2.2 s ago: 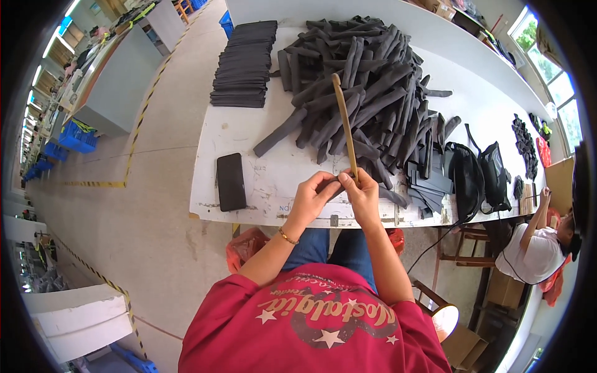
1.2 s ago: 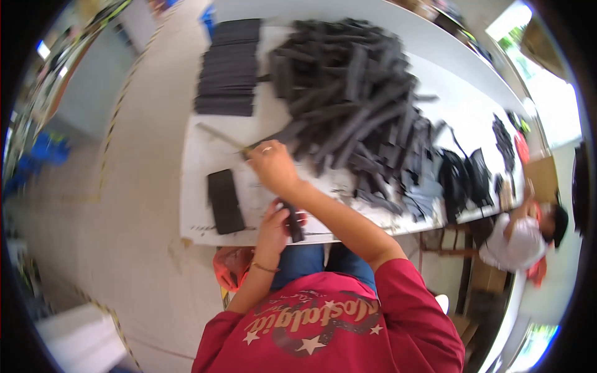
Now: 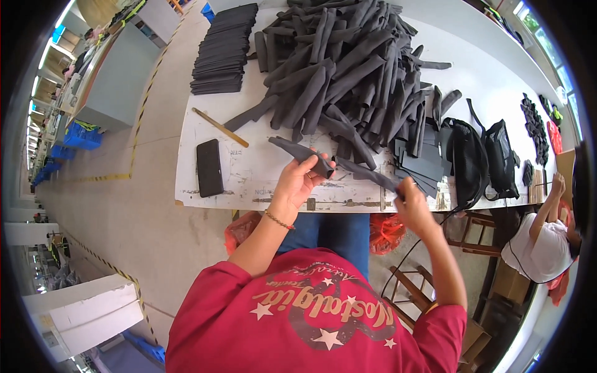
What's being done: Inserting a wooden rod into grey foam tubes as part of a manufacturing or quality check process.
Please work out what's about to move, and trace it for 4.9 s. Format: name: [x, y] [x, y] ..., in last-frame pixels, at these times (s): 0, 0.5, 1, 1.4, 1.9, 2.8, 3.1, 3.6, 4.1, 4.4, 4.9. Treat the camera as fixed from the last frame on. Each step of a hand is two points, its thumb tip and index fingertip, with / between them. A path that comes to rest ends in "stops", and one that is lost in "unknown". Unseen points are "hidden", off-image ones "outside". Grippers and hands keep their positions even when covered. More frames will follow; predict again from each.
grey fabric tube: [302, 155] [286, 155] [284, 156] [280, 157] [281, 153] [276, 158] [278, 159] [280, 158] [274, 162] [270, 161] [262, 157]
flat black insert strip: [402, 193] [349, 195] [341, 184] [339, 175] [341, 182] [332, 173] [331, 174] [330, 175] [327, 188] [325, 189] [329, 180]
left hand: [314, 156]/[315, 153] [306, 154]/[306, 150] [305, 156]/[304, 152] [303, 154]/[301, 147] [306, 153]/[303, 142] [303, 154]/[297, 140] [301, 151]/[298, 138] [301, 152]/[299, 140] [311, 155]/[321, 147] [308, 158]/[323, 163] [303, 152]/[317, 152]
right hand: [396, 201]/[403, 190] [347, 212]/[359, 201] [345, 191]/[348, 184] [345, 185]/[348, 173] [345, 188]/[346, 180] [340, 185]/[340, 174] [342, 184]/[340, 175] [337, 184]/[337, 175] [322, 191]/[330, 174] [325, 193]/[326, 184] [328, 198]/[335, 185]

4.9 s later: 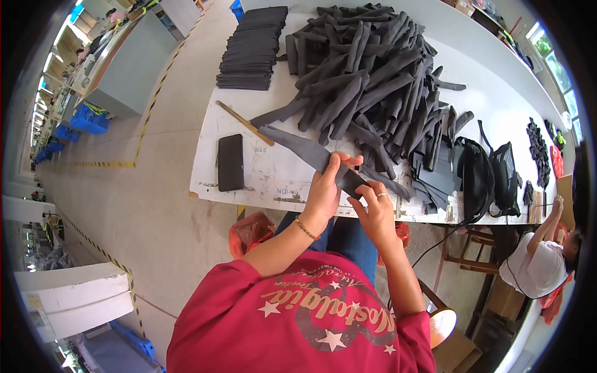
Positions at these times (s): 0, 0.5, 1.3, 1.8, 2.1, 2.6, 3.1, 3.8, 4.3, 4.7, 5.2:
grey fabric tube: [310, 152] [301, 157] [297, 148] [329, 172] [340, 183] [349, 190] stops
grey fabric tube: [385, 181] [385, 181] [385, 181] [385, 181] [385, 181] [414, 182] [400, 193] [319, 163] [320, 161] stops
flat black insert strip: hidden hidden hidden hidden hidden hidden [445, 181] [363, 205] [358, 193] [357, 187] [359, 184]
left hand: [335, 155]/[347, 156] [328, 155]/[344, 156] [303, 139]/[323, 135] [299, 151]/[308, 150] [287, 152]/[292, 152] [381, 183]/[384, 176] [378, 183]/[377, 179] [313, 155]/[316, 154] [326, 159]/[324, 154] [326, 160]/[323, 156] [327, 157]/[324, 150]
right hand: [352, 201]/[361, 190] [352, 193]/[352, 189] [379, 183]/[380, 181] [359, 183]/[363, 184] [357, 188]/[363, 188] [432, 192]/[436, 184] [451, 192]/[452, 182] [364, 220]/[371, 196] [371, 207]/[369, 192] [374, 201]/[369, 188] [377, 199]/[371, 185]

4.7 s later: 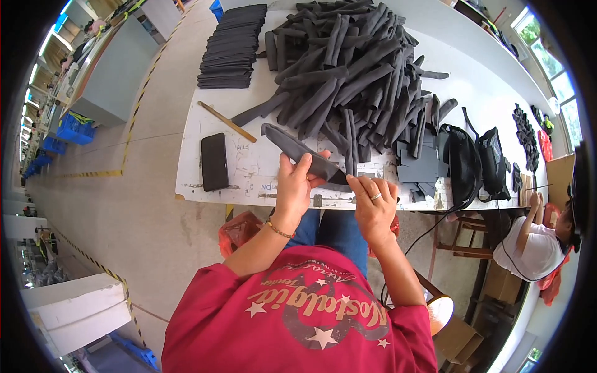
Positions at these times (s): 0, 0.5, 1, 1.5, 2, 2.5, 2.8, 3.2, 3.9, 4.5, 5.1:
grey fabric tube: [298, 151] [299, 149] [286, 154] [279, 152] [279, 149] [276, 151] [290, 146] [311, 166] [320, 179] stops
grey fabric tube: [259, 109] [259, 109] [259, 109] [259, 109] [259, 109] [259, 109] [259, 109] [259, 109] [259, 109] [259, 91] [290, 137]
flat black insert strip: [341, 178] [343, 175] [336, 189] hidden hidden hidden hidden hidden hidden hidden hidden
left hand: [309, 153]/[305, 149] [309, 150]/[307, 143] [323, 158]/[332, 161] [320, 160]/[336, 162] [304, 147]/[323, 145] [306, 149]/[325, 146] [296, 138]/[316, 133] [264, 140]/[284, 140] [262, 128]/[261, 125] [255, 101]/[255, 101] [287, 139]/[289, 134]
right hand: [360, 191]/[353, 178] [362, 189]/[355, 175] [333, 197]/[337, 184] [332, 188]/[334, 182] [339, 189]/[344, 185] [334, 186]/[341, 182] [347, 176]/[350, 179] [342, 181]/[346, 182] [353, 187]/[355, 185] [414, 190]/[415, 181] [390, 184]/[400, 176]

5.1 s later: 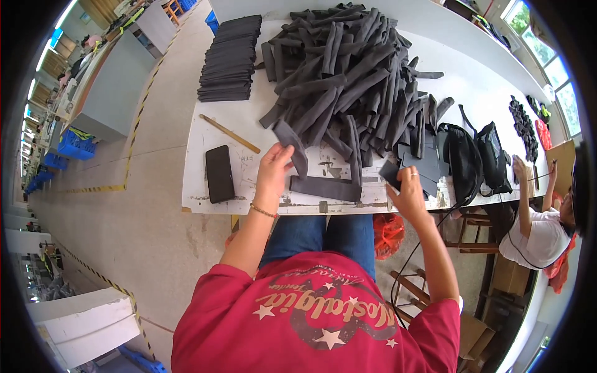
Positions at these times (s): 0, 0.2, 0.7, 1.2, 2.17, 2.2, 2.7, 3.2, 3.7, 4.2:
grey fabric tube: [293, 146] [296, 143] [311, 161] [330, 165] [279, 147] [271, 145] [313, 164] [294, 160] [296, 161] [291, 155]
flat black insert strip: [392, 175] [366, 179] [344, 182] [333, 197] [299, 170] [290, 164] [321, 169] [336, 189] [336, 180] [336, 176]
flat black insert strip: hidden hidden hidden hidden [366, 179] [381, 174] [420, 156] stops
left hand: [289, 148]/[291, 143] [293, 154]/[299, 141] [322, 177]/[321, 162] [335, 205]/[339, 180] [299, 178]/[289, 148] [281, 166]/[271, 141] [319, 169]/[317, 147] [291, 159]/[292, 148] [301, 163]/[301, 149] [309, 164]/[306, 147]
right hand: [393, 187]/[402, 177] [365, 195]/[374, 187] [339, 202]/[350, 194] [335, 215]/[341, 206] [389, 190]/[390, 187] [403, 190]/[406, 186] [322, 191]/[332, 179] [342, 203]/[344, 183] [348, 190]/[345, 178] [351, 188]/[346, 174]

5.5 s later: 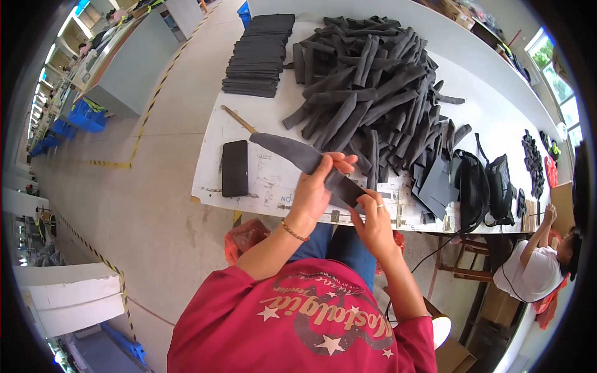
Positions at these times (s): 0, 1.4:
grey fabric tube: [298, 155] [311, 169]

